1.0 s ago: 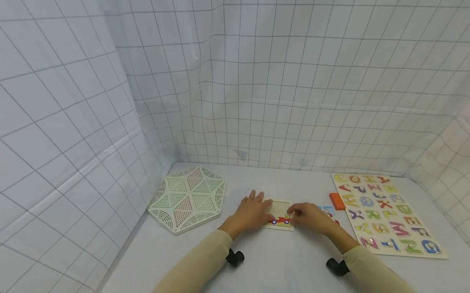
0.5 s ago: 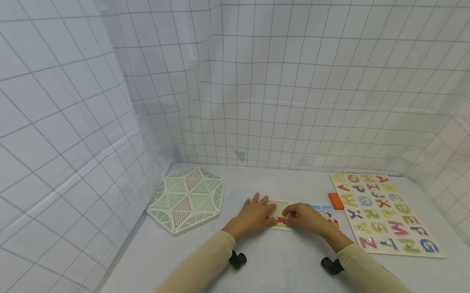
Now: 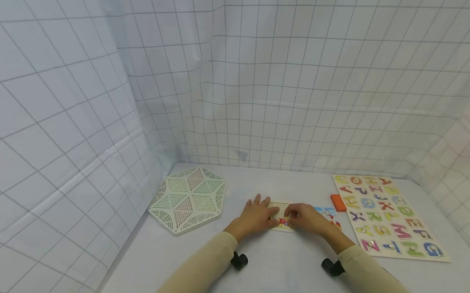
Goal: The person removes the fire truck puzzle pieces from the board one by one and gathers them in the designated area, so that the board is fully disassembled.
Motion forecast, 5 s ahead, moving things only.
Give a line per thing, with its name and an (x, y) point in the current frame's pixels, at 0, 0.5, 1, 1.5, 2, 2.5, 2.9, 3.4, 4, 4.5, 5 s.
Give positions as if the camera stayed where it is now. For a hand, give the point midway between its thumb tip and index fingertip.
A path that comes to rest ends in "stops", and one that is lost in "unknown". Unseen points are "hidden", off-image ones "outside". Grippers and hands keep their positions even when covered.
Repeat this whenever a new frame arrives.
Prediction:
fire truck corner puzzle piece with wheel: (286, 223) (288, 223) (290, 223) (320, 222) (342, 235) (339, 238) stops
right hand: (279, 219) (280, 218) (283, 218) (313, 216) (334, 228) (331, 232) (326, 223) (288, 217) (274, 218) (273, 222) (275, 222)

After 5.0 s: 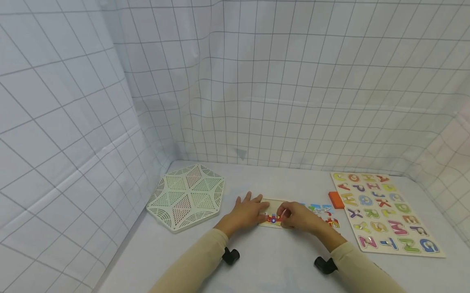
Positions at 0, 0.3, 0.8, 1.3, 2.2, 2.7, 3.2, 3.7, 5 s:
fire truck edge puzzle piece with wheel: (275, 220) (285, 220) (320, 227) (319, 232) stops
red and white fire truck corner puzzle piece: (265, 220) (265, 220) (265, 220) (265, 220) (265, 220) (265, 220) (266, 218) (269, 216) (291, 208)
right hand: (273, 220) (282, 219) (316, 225) (314, 231) (288, 215) (265, 214) (261, 216) (263, 217) (283, 208)

